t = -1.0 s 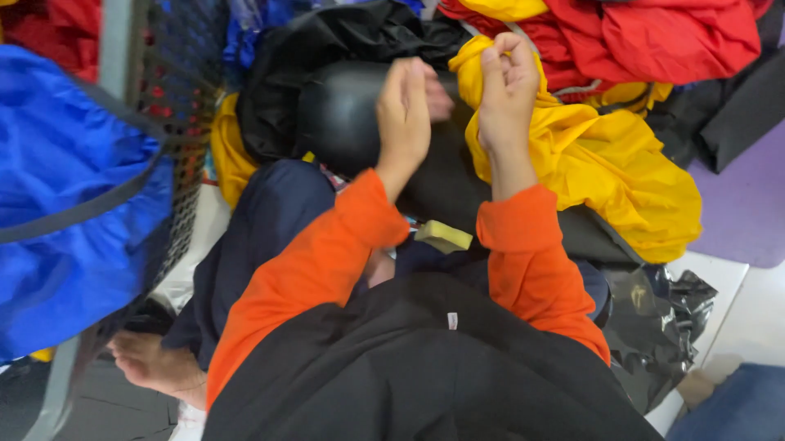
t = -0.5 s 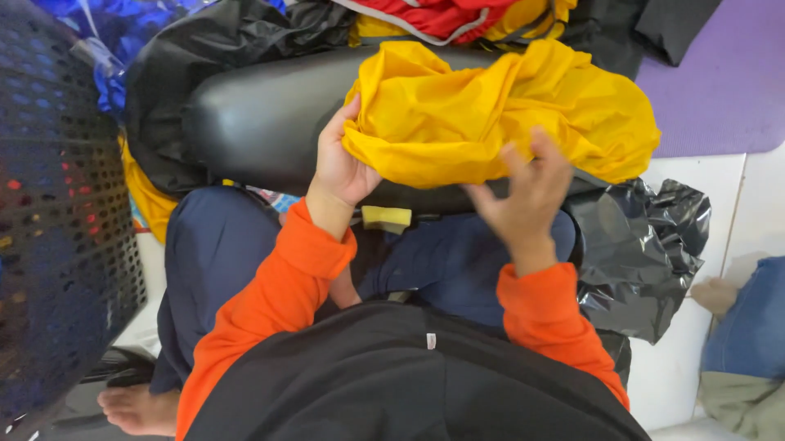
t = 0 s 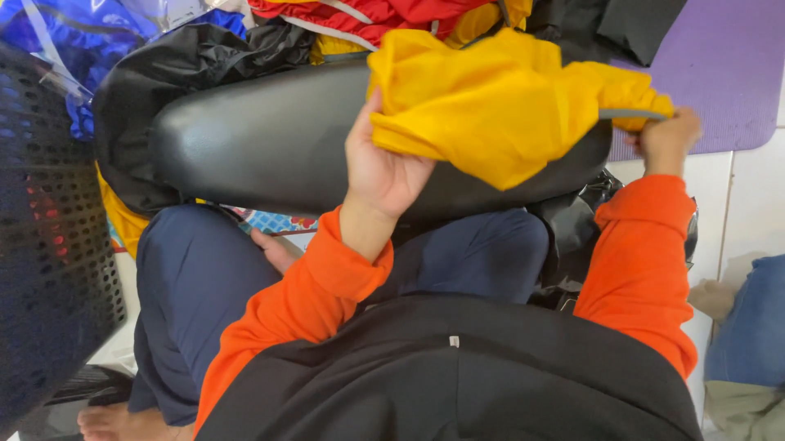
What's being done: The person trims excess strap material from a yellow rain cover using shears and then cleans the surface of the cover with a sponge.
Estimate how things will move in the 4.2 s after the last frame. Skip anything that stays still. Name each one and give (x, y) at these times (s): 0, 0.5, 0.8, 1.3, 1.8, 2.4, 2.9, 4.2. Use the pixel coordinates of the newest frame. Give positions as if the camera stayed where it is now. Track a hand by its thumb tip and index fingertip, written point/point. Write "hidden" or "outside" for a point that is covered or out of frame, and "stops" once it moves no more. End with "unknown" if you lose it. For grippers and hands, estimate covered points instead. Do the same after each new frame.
yellow rain cover with gray trim: (491, 104) (309, 115) (366, 129) (361, 121) (363, 115) (369, 127) (407, 130) (382, 128)
left hand: (381, 90)/(413, 66) (169, 154)/(136, 110) (186, 131)/(158, 89) (177, 197)/(205, 171) (166, 123)/(165, 90) (192, 170)/(182, 161) (353, 164)/(358, 155) (434, 242)/(437, 221)
right hand: (658, 112)/(646, 113) (636, 142)/(675, 102) (664, 141)/(629, 116) (458, 190)/(449, 190) (417, 150)/(403, 134) (356, 191)/(359, 161) (364, 173)/(348, 152) (400, 145)/(409, 155)

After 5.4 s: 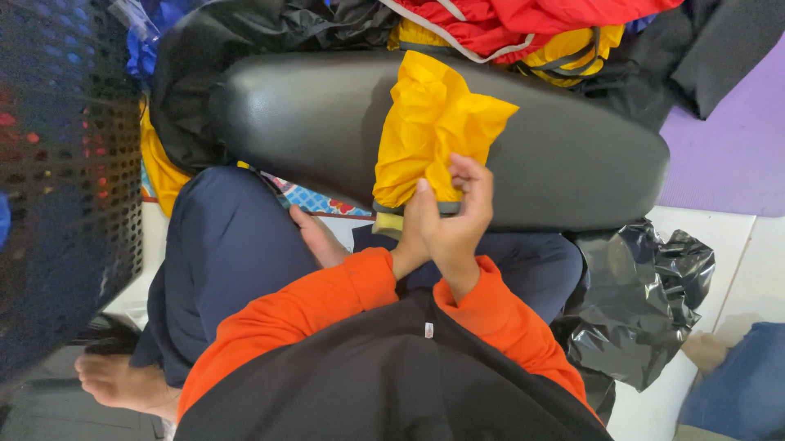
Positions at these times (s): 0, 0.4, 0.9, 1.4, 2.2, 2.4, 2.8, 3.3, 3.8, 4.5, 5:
yellow rain cover with gray trim: (435, 132) (417, 128) (421, 140) (405, 144) (424, 139) (426, 138) (430, 147) (462, 149) (443, 152) (447, 157) (401, 156)
left hand: (464, 210)/(445, 172) (434, 183)/(427, 169) (416, 200)/(417, 178) (403, 194)/(401, 172) (428, 197)/(373, 133) (428, 186)/(365, 113) (429, 141)/(393, 90) (437, 181)/(426, 180) (389, 155)/(395, 161) (394, 118)/(383, 155) (326, 45)/(310, 68)
right hand: (426, 183)/(459, 155) (411, 177)/(409, 160) (536, 7)/outside (380, 92)/(383, 47) (468, 43)/(472, 61) (527, 68)/(516, 89) (457, 144)/(494, 97) (482, 195)/(485, 180) (487, 177)/(467, 178) (512, 141)/(516, 136) (406, 145)/(426, 117)

